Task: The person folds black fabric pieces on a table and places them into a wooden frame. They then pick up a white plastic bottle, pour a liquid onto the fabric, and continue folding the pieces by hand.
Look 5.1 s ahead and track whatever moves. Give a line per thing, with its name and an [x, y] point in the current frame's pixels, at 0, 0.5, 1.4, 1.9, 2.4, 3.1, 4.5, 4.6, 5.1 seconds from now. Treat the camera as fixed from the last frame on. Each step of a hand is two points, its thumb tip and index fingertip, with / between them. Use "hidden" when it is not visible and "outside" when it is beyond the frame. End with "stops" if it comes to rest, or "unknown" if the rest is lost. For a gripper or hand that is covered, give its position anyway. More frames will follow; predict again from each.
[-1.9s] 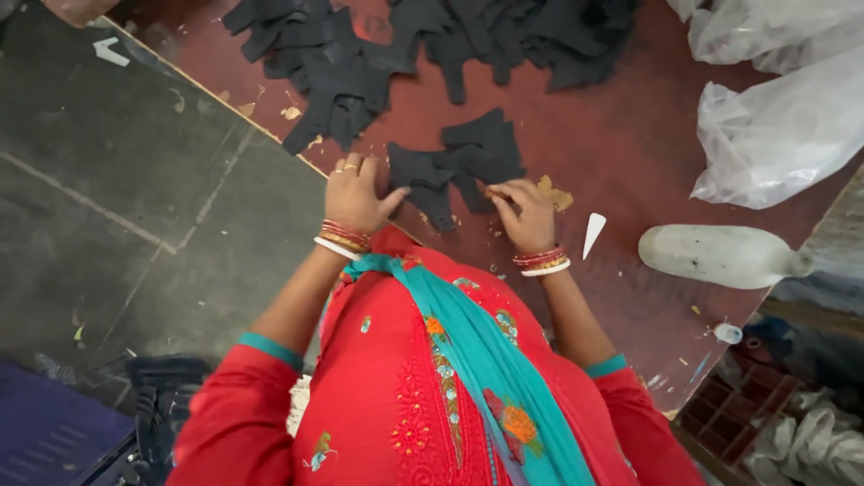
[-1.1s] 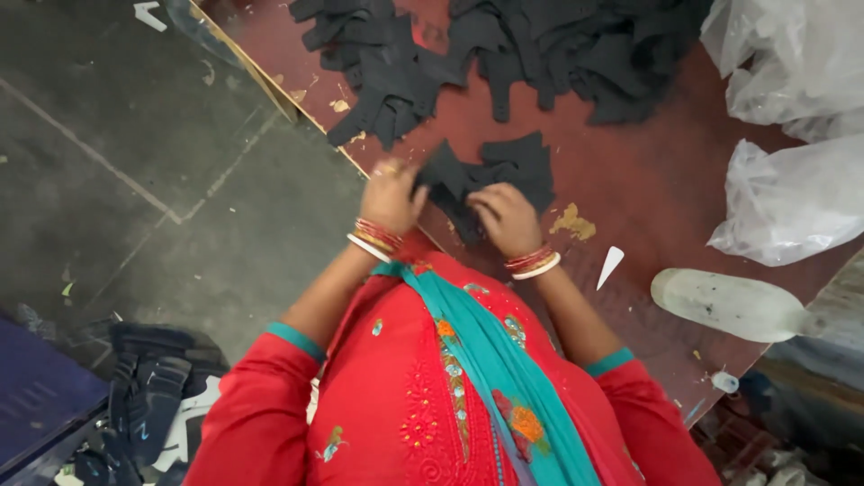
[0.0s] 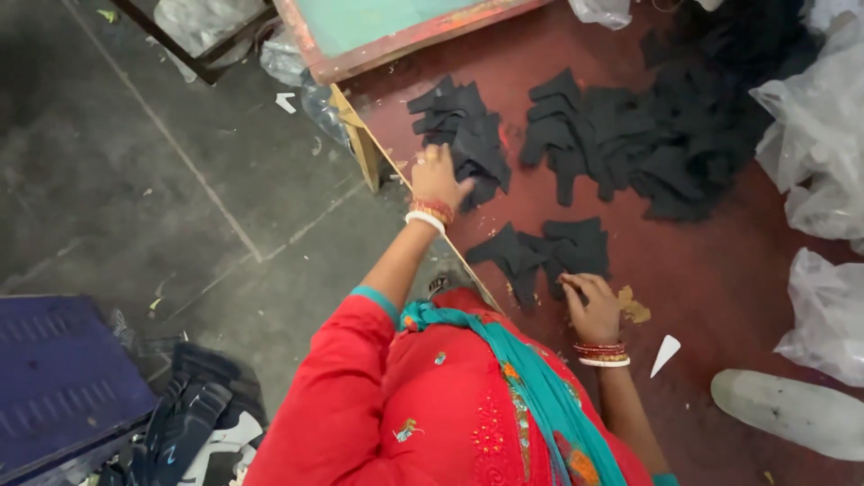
black fabric piece: [510, 254] [509, 248] [475, 211] [460, 192] [460, 192] hidden hidden hidden hidden
black fabric piece: hidden hidden [512, 266] [505, 255] [478, 262] [443, 191] hidden hidden hidden
black fabric piece: hidden hidden [532, 241] [532, 241] [532, 241] [527, 238] [526, 232] [510, 231] [478, 246]
left hand: [472, 180]/[442, 144] [486, 261]/[482, 230] [476, 237]/[469, 206] [480, 290]/[483, 277] [479, 274]/[470, 255] [515, 260]/[510, 233] [527, 271]/[529, 250] [510, 266]/[510, 250] [474, 265]/[468, 245]
right hand: [567, 285]/[567, 275] [550, 252]/[549, 247] [554, 272]/[552, 268] [554, 276]/[552, 269] [489, 255]/[486, 246] [578, 276]/[579, 269] [559, 275]/[560, 266] [559, 276]/[559, 269] [489, 252]/[485, 243]

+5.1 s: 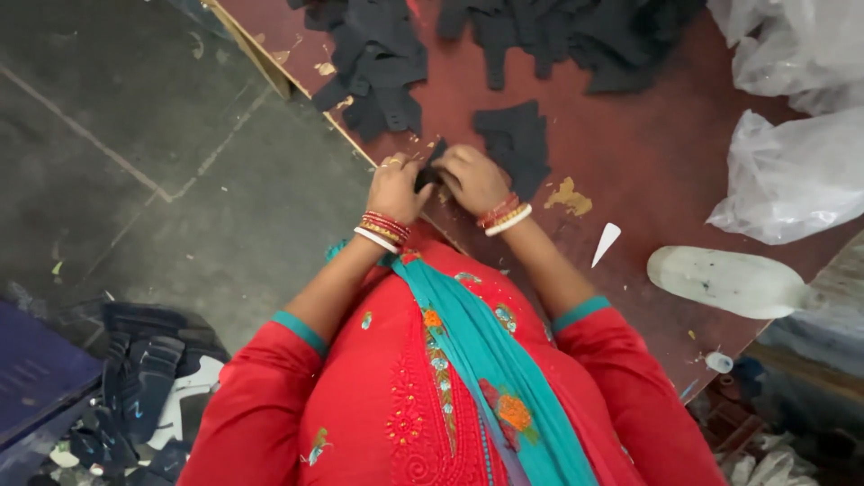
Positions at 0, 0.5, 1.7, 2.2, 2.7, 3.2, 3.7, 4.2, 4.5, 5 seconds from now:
black fabric piece: [514, 130] [514, 130] [535, 148] [516, 153] [527, 152] [518, 158] [538, 158] [532, 151] [533, 209] [486, 170]
black fabric piece: hidden hidden [536, 212] [536, 226] [536, 226] [536, 226] [536, 226] [536, 226] [542, 221] [485, 176]
left hand: [429, 187]/[420, 164] [429, 182]/[417, 160] [502, 186]/[506, 162] [499, 161]/[499, 144] [504, 224]/[508, 194] [506, 169]/[505, 154] [513, 217]/[513, 184] [509, 168]/[508, 151] [521, 215]/[519, 186] [467, 181]/[461, 163]
right hand: [445, 171]/[439, 161] [523, 206]/[523, 196] [536, 216]/[535, 208] [526, 150]/[524, 139] [563, 200]/[562, 188] [526, 154]/[526, 144] [565, 186]/[566, 175] [534, 183]/[531, 171] [600, 211]/[608, 199] [511, 156]/[516, 136]

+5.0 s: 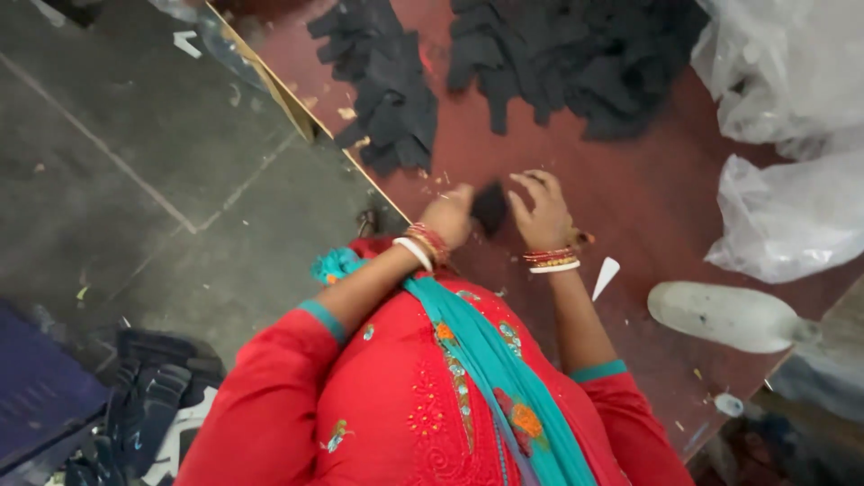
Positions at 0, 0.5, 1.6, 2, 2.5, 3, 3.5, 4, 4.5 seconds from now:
stack of black fabric pieces: [386, 86] [396, 111] [410, 140] [400, 126] [409, 131] [429, 154] [419, 174] [413, 181] [424, 173]
left hand: [471, 216]/[466, 201] [394, 146]/[346, 103] [407, 172]/[376, 136] [414, 196]/[374, 135] [416, 189]/[377, 141] [398, 178]/[376, 143] [407, 161]/[373, 137] [403, 210]/[395, 156] [414, 201]/[411, 137]
right hand: [513, 193]/[517, 176] [420, 69]/[417, 50] [436, 203]/[461, 163] [400, 124]/[420, 88] [407, 129]/[409, 105] [479, 106]/[482, 86] [432, 189]/[455, 157] [420, 212]/[438, 157] [428, 202]/[449, 145]

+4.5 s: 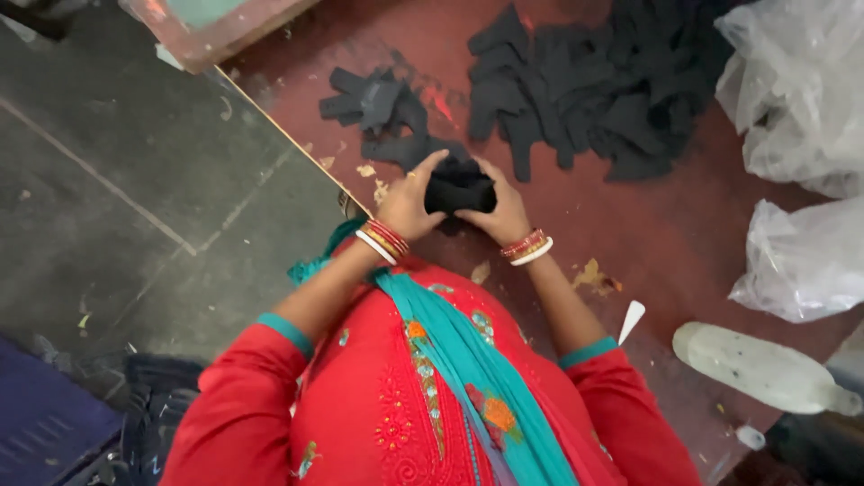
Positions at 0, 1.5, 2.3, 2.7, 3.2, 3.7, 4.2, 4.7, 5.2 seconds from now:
stack of black fabric pieces: [459, 189] [460, 183] [450, 171] [430, 177] [449, 177] [451, 175] [455, 175] [452, 198] [454, 175]
left hand: [446, 216]/[443, 152] [450, 212]/[445, 156] [438, 200]/[417, 140] [425, 204]/[415, 159] [434, 221]/[419, 186] [436, 218]/[435, 187] [436, 216]/[441, 189] [441, 231]/[453, 210] [436, 211]/[435, 190]
right hand: [458, 215]/[478, 157] [461, 207]/[492, 139] [453, 193]/[488, 130] [437, 201]/[436, 163] [480, 214]/[486, 183] [462, 204]/[487, 166] [459, 214]/[481, 185] [462, 245]/[464, 212] [486, 193]/[490, 171]

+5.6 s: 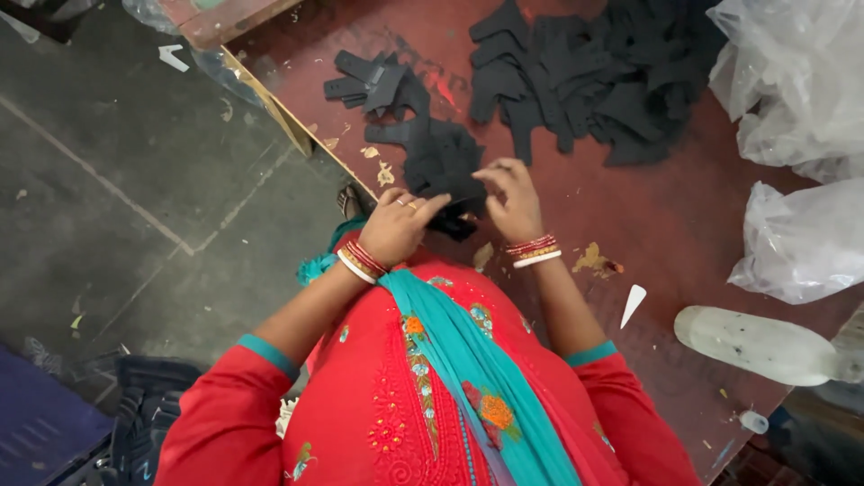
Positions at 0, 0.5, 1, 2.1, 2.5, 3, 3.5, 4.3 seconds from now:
stack of black fabric pieces: [450, 186] [450, 189] [449, 196] [441, 205] [451, 183] [450, 162] [450, 155] [472, 185]
left hand: [423, 228]/[442, 199] [428, 237]/[437, 218] [430, 238]/[447, 213] [419, 234]/[429, 221] [438, 230]/[448, 217] [436, 211]/[450, 180] [436, 203]/[444, 166] [452, 213]/[464, 155]
right hand: [497, 195]/[480, 173] [466, 205]/[478, 168] [469, 191]/[483, 163] [477, 196]/[477, 161] [485, 183]/[490, 164] [472, 154]/[474, 121] [458, 119]/[462, 100] [476, 210]/[496, 139]

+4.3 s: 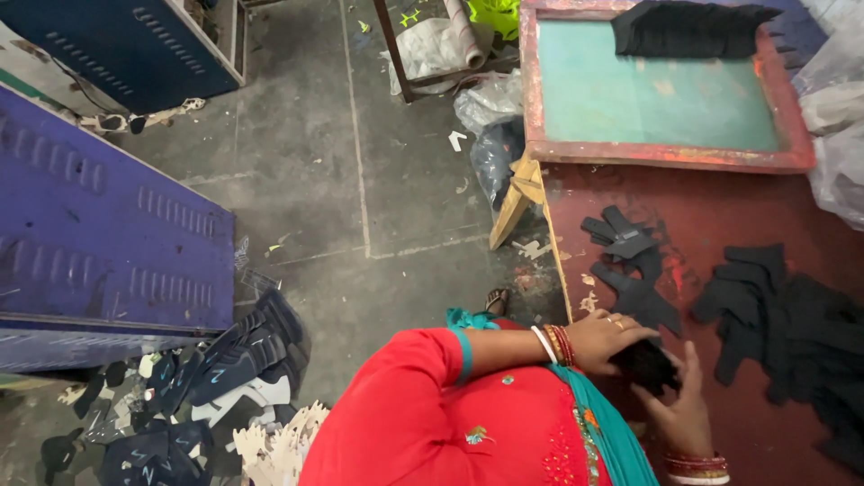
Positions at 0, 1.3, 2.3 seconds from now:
stack of black fabric pieces: [647, 364] [640, 380] [657, 328]
left hand: [614, 374]/[656, 335] [615, 387]/[637, 358] [642, 360]/[641, 297]
right hand: [637, 387]/[689, 342] [620, 385]/[651, 368] [643, 352]/[655, 337]

